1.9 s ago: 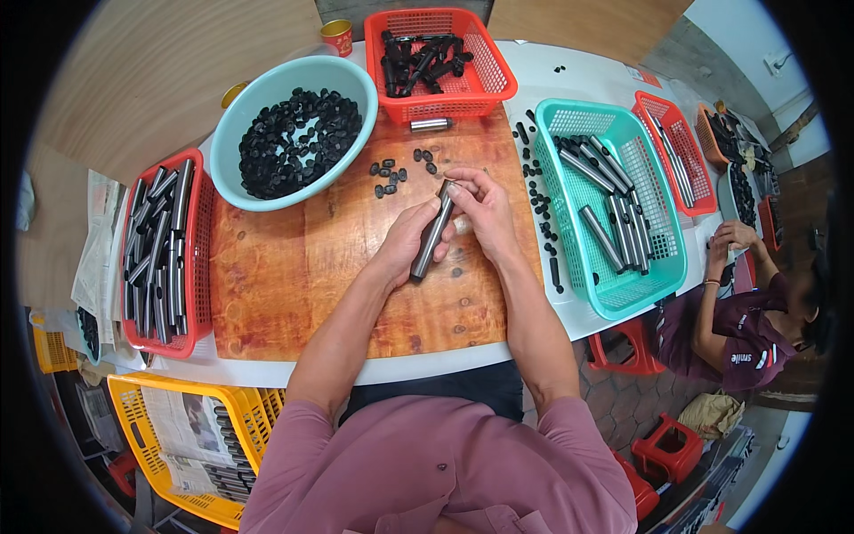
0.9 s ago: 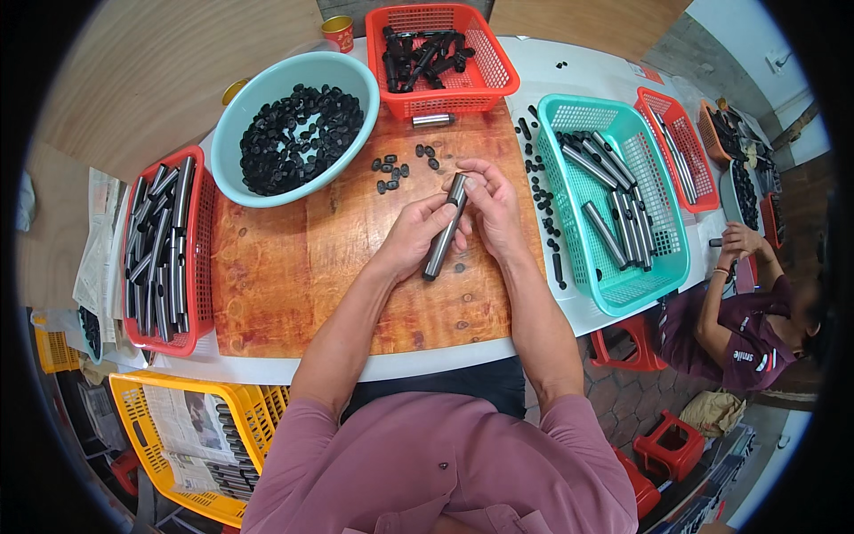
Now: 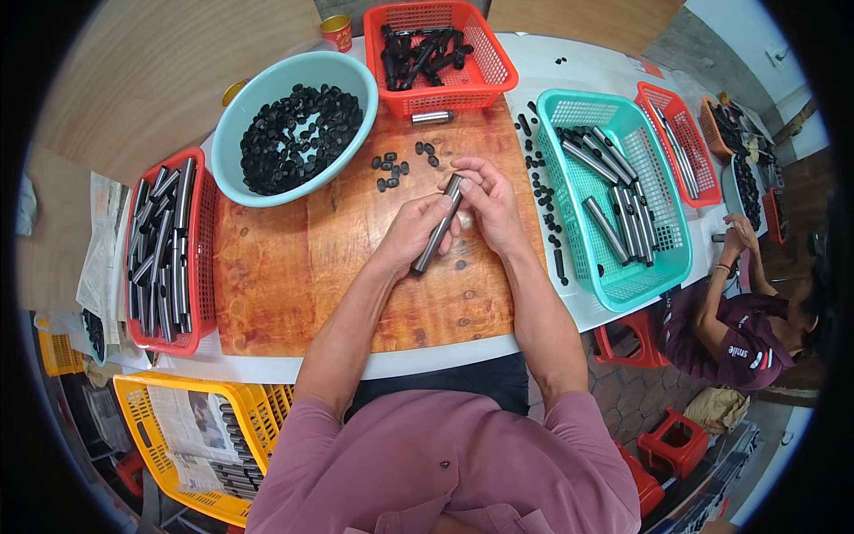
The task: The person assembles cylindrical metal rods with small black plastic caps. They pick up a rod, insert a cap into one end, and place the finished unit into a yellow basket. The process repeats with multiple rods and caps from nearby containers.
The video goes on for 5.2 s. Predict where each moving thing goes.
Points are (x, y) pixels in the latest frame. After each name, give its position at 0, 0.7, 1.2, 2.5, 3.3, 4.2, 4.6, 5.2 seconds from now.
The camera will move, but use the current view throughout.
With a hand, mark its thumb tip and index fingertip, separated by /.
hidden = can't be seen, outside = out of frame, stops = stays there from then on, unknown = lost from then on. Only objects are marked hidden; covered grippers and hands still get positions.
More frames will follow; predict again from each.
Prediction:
metal rod with black insert: (439, 224) (424, 223) (432, 234) (430, 251) (425, 244) (430, 249) (418, 237) (371, 310)
left hand: (448, 194)/(462, 212) (426, 239)/(421, 218) (433, 247)/(431, 226) (440, 257)/(433, 243) (440, 254)/(431, 242) (436, 258)/(433, 240) (418, 220)/(430, 225) (367, 293)/(385, 291)
right hand: (460, 181)/(455, 165) (450, 216)/(442, 198) (456, 232)/(447, 213) (429, 197)/(440, 195) (424, 195)/(436, 188) (428, 198)/(439, 194) (478, 157)/(463, 176) (476, 148)/(472, 166)

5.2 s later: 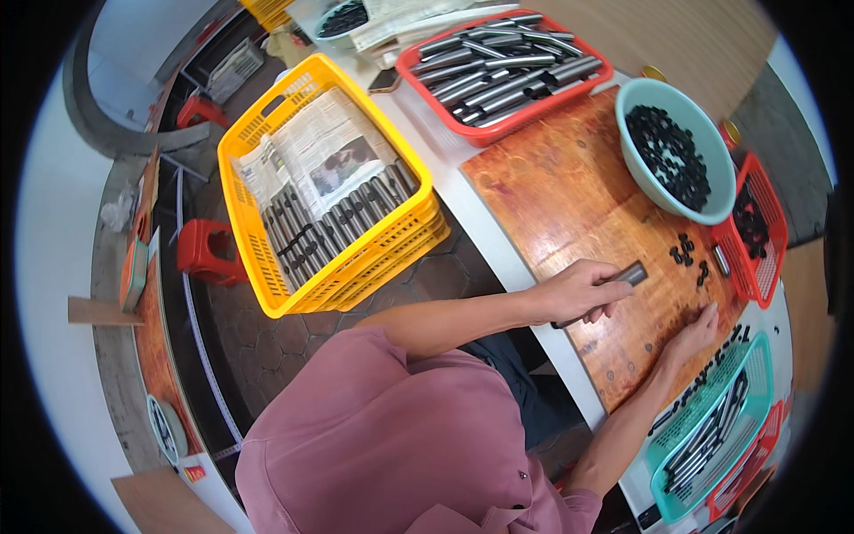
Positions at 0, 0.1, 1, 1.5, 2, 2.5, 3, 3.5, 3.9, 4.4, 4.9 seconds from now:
metal rod with black insert: (600, 294) (564, 267) (302, 189) (303, 205) (307, 208) hidden hidden hidden hidden hidden hidden
metal rod with black insert: hidden hidden hidden hidden hidden hidden hidden hidden hidden (732, 364) (679, 290)
left hand: (625, 285)/(623, 298) (579, 260)/(584, 270) (305, 173)/(290, 165) (302, 188)/(290, 183) (318, 197)/(298, 181) (308, 195)/(293, 179) (291, 142)/(277, 125) (501, 200)/(524, 191) (605, 319)/(617, 320) (690, 315)/(695, 316) (691, 277)/(695, 287)
right hand: (715, 304)/(700, 309) (713, 300)/(698, 306) (711, 301)/(697, 313) (711, 302)/(697, 311) (710, 302)/(697, 311) (697, 296)/(684, 309) (693, 293)/(695, 292) (710, 437)/(709, 434) (692, 430)/(696, 428) (717, 380)/(717, 372) (695, 344)/(694, 346)

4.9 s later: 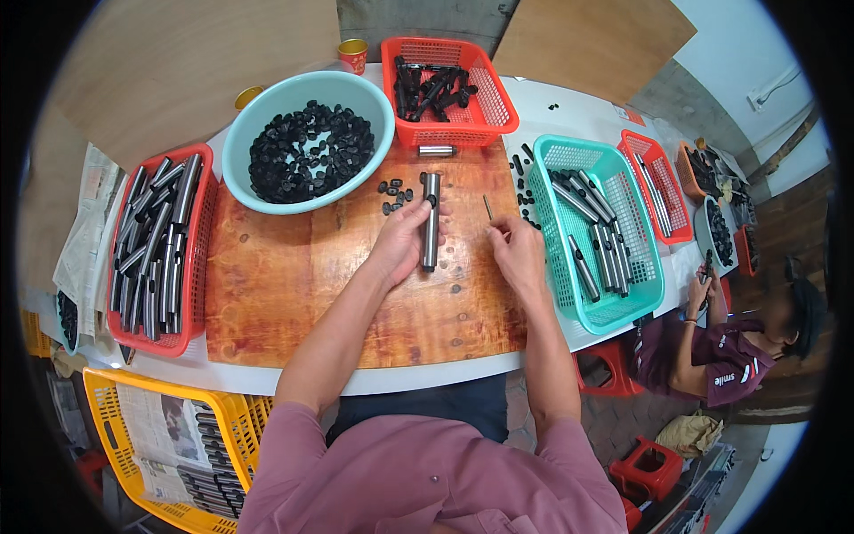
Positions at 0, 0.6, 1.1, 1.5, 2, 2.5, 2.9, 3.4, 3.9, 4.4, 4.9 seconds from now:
thin metal pick tool: (490, 215) (489, 205) (487, 195) (479, 201) (477, 202) (477, 200) (476, 200) (478, 199) (478, 199) (513, 187) (490, 196)
right hand: (495, 229)/(497, 228) (490, 207)/(490, 201) (486, 197)/(493, 188) (478, 205)/(477, 196) (478, 204)/(473, 198) (487, 196)/(478, 196) (482, 198)/(474, 198) (487, 196)/(477, 197) (487, 193)/(478, 195) (509, 186)/(514, 187) (491, 201)/(500, 197)

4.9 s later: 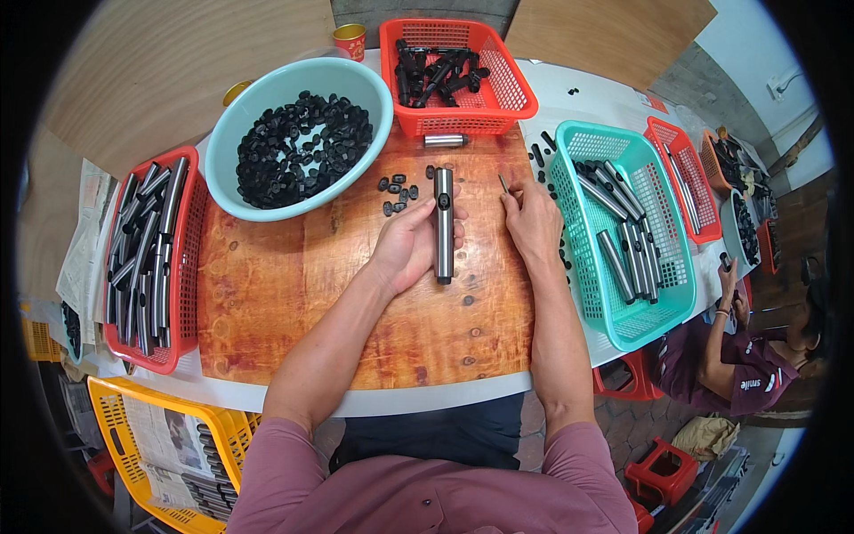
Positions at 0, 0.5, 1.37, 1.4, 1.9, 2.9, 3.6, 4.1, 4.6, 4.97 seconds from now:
metal rod with black insert: (444, 224) (481, 309) (431, 222) (424, 216) (427, 211) (436, 218) (436, 229) (437, 243) (442, 235) (438, 241)
left hand: (435, 196)/(459, 191) (491, 291)/(515, 295) (414, 190)/(451, 179) (408, 185)/(444, 173) (413, 182)/(440, 171) (426, 191)/(447, 179) (437, 196)/(453, 196) (441, 205)/(461, 219) (451, 203)/(469, 218) (446, 201)/(467, 226)
right hand: (508, 196)/(518, 192) (454, 209)/(454, 189) (449, 207)/(448, 202) (444, 202)/(444, 196) (452, 220)/(449, 201) (458, 211)/(461, 189) (448, 213)/(448, 196) (459, 195)/(463, 173) (469, 188)/(475, 165) (460, 194)/(468, 167)

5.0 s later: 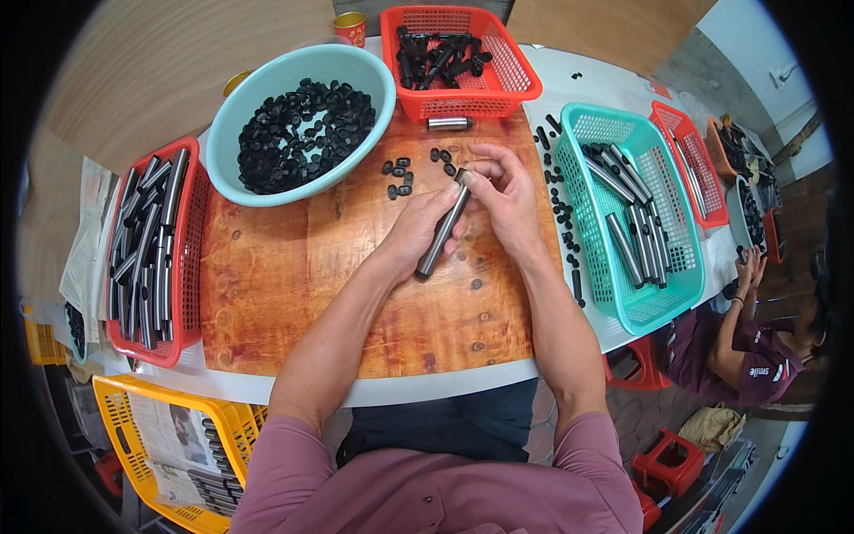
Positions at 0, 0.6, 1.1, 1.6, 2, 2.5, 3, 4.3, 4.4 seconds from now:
metal rod with black insert: (444, 224) (450, 220) (450, 216) (451, 218) (452, 203) (432, 239) (430, 246) (439, 259) (436, 254)
left hand: (452, 182)/(474, 208) (460, 185)/(481, 202) (462, 188)/(474, 204) (463, 190)/(476, 207) (460, 209)/(463, 192) (434, 251)/(436, 229) (440, 254)/(437, 234) (443, 267)/(440, 249) (444, 263)/(439, 244)
right hand: (465, 175)/(473, 148) (478, 168)/(483, 141) (479, 168)/(482, 141) (480, 168)/(483, 141) (481, 170)/(477, 157) (465, 229)/(453, 210) (462, 226)/(453, 210) (439, 196)/(450, 194) (437, 192)/(448, 190)

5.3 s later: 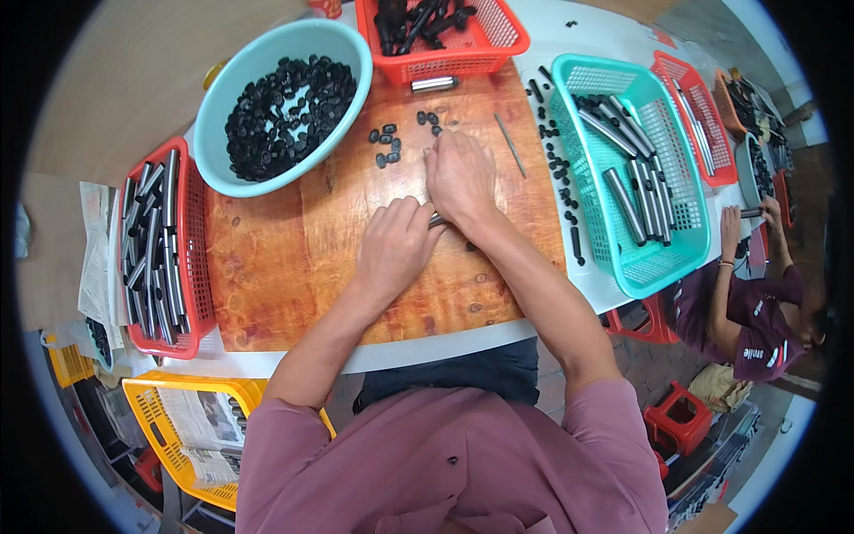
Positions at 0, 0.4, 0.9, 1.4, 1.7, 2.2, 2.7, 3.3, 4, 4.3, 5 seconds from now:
metal rod with black insert: (435, 220) (399, 208) (389, 215) (396, 221) (416, 206) (437, 195) (433, 196) (413, 197) (426, 204) (428, 208) (417, 214)
small dark cap: hidden hidden (435, 201) (435, 200) (450, 177) (452, 183) (458, 183) (463, 181) (436, 183) (436, 188) (455, 189)
left hand: (439, 229)/(431, 209) (400, 184)/(411, 194) (372, 180)/(405, 186) (394, 185)/(412, 197) (423, 188)/(429, 190) (449, 202)/(435, 164) (452, 202)/(432, 164) (414, 187)/(425, 173) (425, 189)/(436, 170) (425, 188)/(438, 173) (418, 184)/(440, 189)
right hand: (430, 153)/(442, 150) (460, 162)/(459, 171) (439, 200)/(446, 196) (440, 198)/(446, 195) (453, 182)/(454, 176) (452, 186)/(453, 178) (459, 182)/(460, 177) (467, 187)/(474, 172) (444, 195)/(449, 178) (443, 197)/(448, 180) (462, 194)/(462, 183)

